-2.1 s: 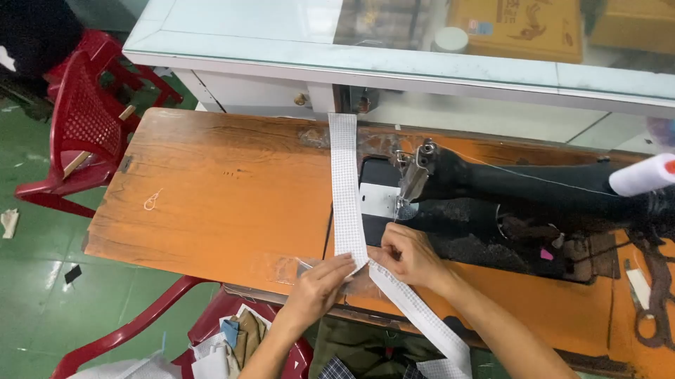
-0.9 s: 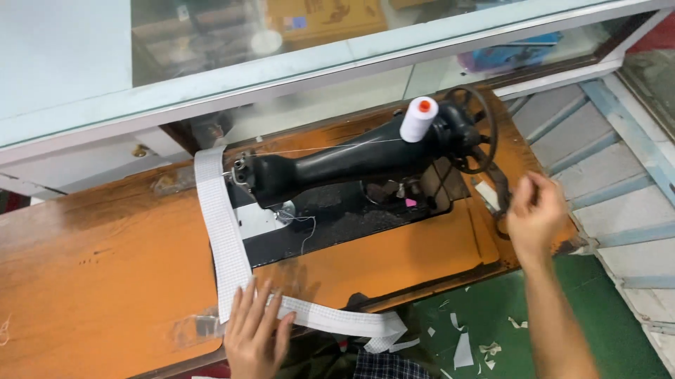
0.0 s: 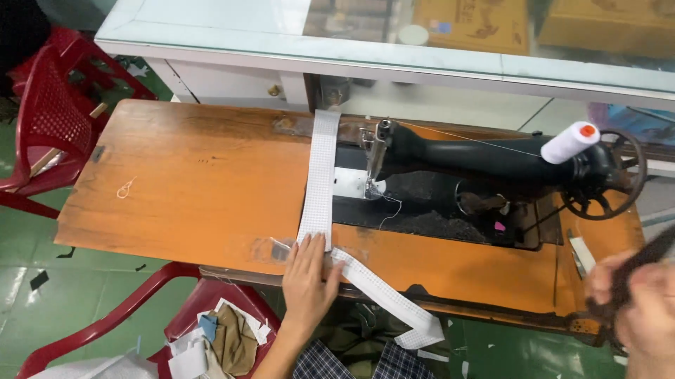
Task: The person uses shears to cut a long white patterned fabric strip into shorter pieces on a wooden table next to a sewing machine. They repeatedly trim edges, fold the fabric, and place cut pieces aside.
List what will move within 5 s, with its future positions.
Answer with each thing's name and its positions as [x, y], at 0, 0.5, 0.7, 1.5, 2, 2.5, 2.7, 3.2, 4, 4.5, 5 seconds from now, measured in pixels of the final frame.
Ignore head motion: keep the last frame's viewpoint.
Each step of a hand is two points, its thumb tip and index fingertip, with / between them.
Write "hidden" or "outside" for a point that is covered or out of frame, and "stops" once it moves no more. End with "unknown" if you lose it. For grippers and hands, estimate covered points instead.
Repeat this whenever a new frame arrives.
large dark metal shears: [631, 274] [405, 257] [396, 252] [394, 315] [386, 312] [414, 307] [404, 313] [420, 243] [408, 252] [356, 315] [360, 333]
wide white checked fabric strip: [321, 184] [335, 185] [334, 183] [330, 181] [319, 186] [272, 186] stops
narrow white checked fabric strip with rounded ends: [399, 303] [353, 316] [352, 315] [362, 304] [363, 302] [378, 299] [365, 311] [335, 306] [328, 297] [325, 296] [331, 290]
left hand: [344, 262]/[323, 237] [341, 276]/[317, 230] [340, 275]/[317, 230] [346, 266]/[320, 220] [328, 273]/[302, 227] [327, 310]/[348, 272] [354, 287]/[373, 288] [328, 298]/[345, 294] [307, 280]/[326, 278] [307, 265]/[314, 246] [305, 258]/[313, 233]
right hand: [628, 268]/[605, 272] [376, 264]/[398, 263] [366, 260]/[386, 257] [373, 315]/[387, 303] [366, 314]/[370, 306] [391, 314]/[395, 326] [383, 318]/[381, 312] [360, 240]/[364, 226] [442, 292]/[425, 256] [371, 326]/[354, 335] [403, 349]/[358, 363]

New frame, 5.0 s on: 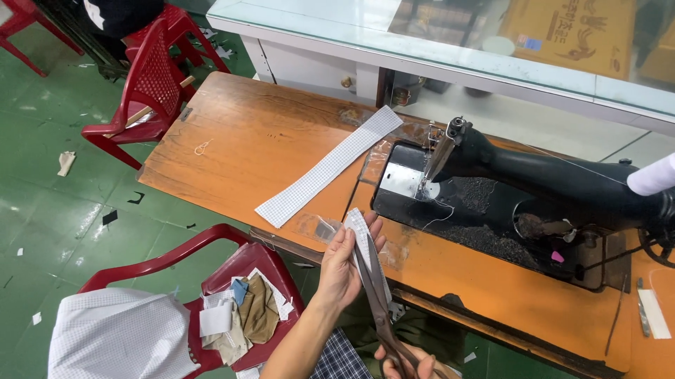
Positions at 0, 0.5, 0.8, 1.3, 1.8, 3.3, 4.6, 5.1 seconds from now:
large dark metal shears: [384, 324] [391, 314] [388, 310] [387, 306] [388, 315] [388, 327] [396, 320] [392, 322]
left hand: [350, 233]/[361, 213] [362, 243]/[376, 224] [362, 244]/[376, 227] [362, 243]/[376, 228] [358, 238]/[359, 214] [346, 227]/[355, 210] [353, 237]/[364, 217] [351, 235]/[362, 216]
right hand: [426, 349]/[376, 353] [436, 338]/[384, 342] [427, 335]/[382, 338] [414, 337]/[383, 337] [429, 347]/[386, 348] [418, 347]/[387, 356] [440, 349]/[397, 352] [418, 350]/[394, 355]

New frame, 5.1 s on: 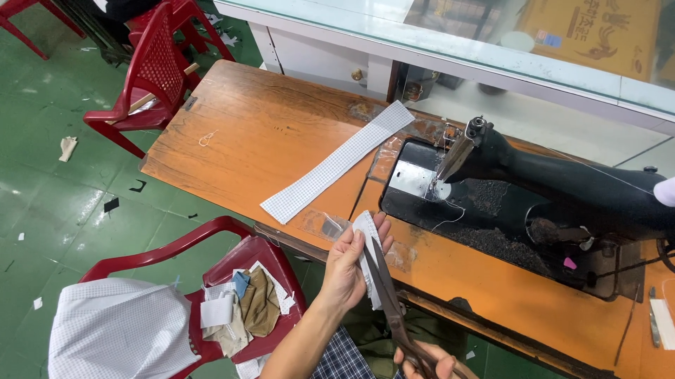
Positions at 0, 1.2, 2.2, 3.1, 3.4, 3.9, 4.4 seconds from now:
large dark metal shears: [395, 321] [398, 318] [473, 292] [567, 347] [452, 317] [448, 311] [443, 308]
narrow white checked fabric strip with rounded ends: [369, 270] [371, 271] [411, 291] [427, 322] [398, 331] [389, 330] [414, 335]
left hand: [360, 235]/[372, 215] [364, 237]/[375, 217] [413, 286]/[418, 288] [324, 271]/[322, 283] [381, 257]/[385, 246] [373, 264]/[368, 234] [391, 270]/[383, 236]
right hand: [422, 350]/[397, 353] [442, 352]/[400, 351] [423, 331]/[444, 310] [553, 356]/[556, 348] [453, 362]/[480, 326] [447, 352]/[473, 358] [436, 355]/[461, 319]

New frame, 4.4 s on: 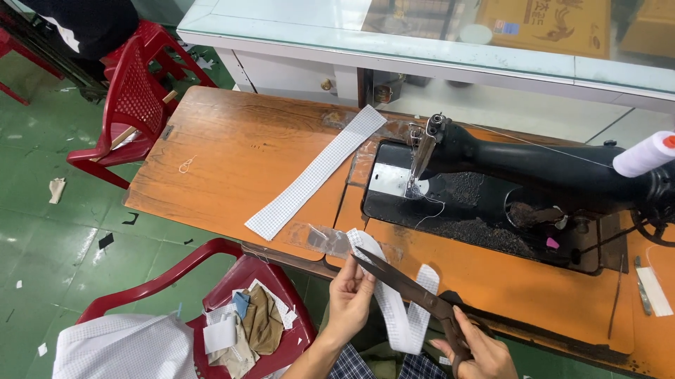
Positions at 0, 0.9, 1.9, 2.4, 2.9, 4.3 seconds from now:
narrow white checked fabric strip with rounded ends: [403, 337] [406, 338] [409, 324] [375, 290] [381, 292] [360, 279]
left hand: [374, 275]/[363, 241] [371, 274]/[357, 241] [380, 278]/[369, 246] [357, 265]/[354, 243] [368, 275]/[354, 246] [363, 266]/[372, 262]
right hand: [433, 353]/[452, 313] [431, 351]/[471, 368] [432, 346]/[451, 307] [427, 355]/[448, 312] [421, 350]/[450, 347] [430, 354]/[442, 319]

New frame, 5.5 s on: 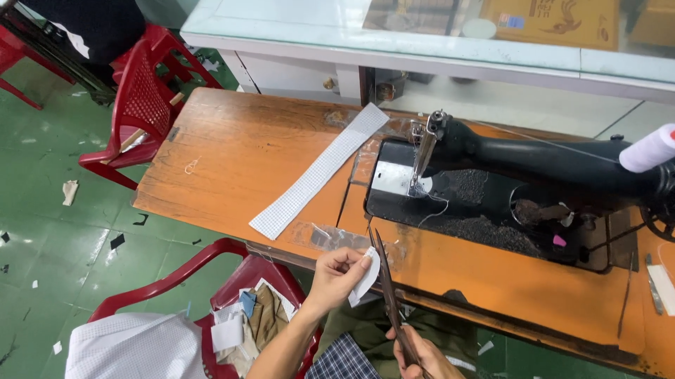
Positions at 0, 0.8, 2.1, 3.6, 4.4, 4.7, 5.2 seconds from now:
large dark metal shears: [393, 311] [396, 312] [464, 243] [465, 235] stops
narrow white checked fabric strip with rounded ends: [365, 280] [363, 284] [380, 283] [404, 279] [421, 302] [430, 301] [437, 295]
left hand: [368, 261]/[371, 267] [370, 266]/[372, 270] [381, 264]/[388, 258] [397, 253]/[399, 254] [378, 275]/[388, 270] [422, 297]/[427, 277] [428, 287]/[432, 280]
right hand: [403, 324]/[387, 339] [410, 328]/[392, 342] [471, 282]/[476, 246] unknown

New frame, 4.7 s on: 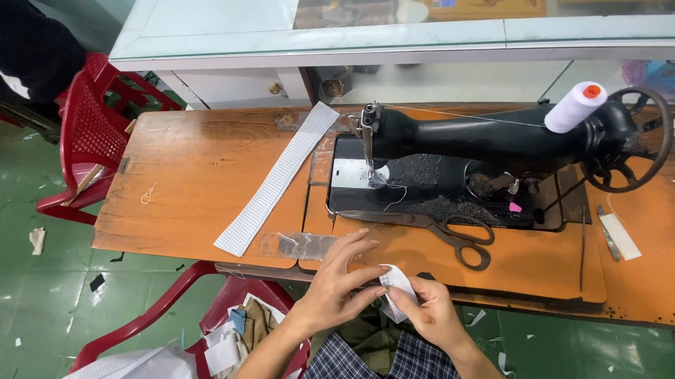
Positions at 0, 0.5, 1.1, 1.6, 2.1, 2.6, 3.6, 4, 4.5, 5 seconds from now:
narrow white checked fabric strip with rounded ends: [398, 292] [403, 284] [399, 294] [406, 288] [395, 277] [390, 273] [381, 279] [373, 293] [313, 289] [390, 290]
pink tailor's chalk: [515, 207] [515, 207] [514, 207] [513, 217] [399, 284] [402, 277] [411, 257] [414, 251] stops
left hand: [386, 290]/[388, 270] [391, 280]/[394, 272] [382, 282]/[388, 286] [390, 277]/[393, 269] [392, 280]/[394, 267] [391, 283]/[392, 273] [371, 270]/[373, 263] [345, 276]/[349, 285] [232, 284]/[218, 280] [389, 313]/[390, 315]
right hand: [390, 292]/[388, 300] [393, 288]/[388, 288] [514, 214]/[522, 206] [507, 222]/[512, 224] [406, 289]/[402, 282] [402, 284]/[399, 276] [414, 252]/[414, 246] [379, 315]/[374, 270] [427, 309]/[410, 306] [401, 291]/[403, 245]

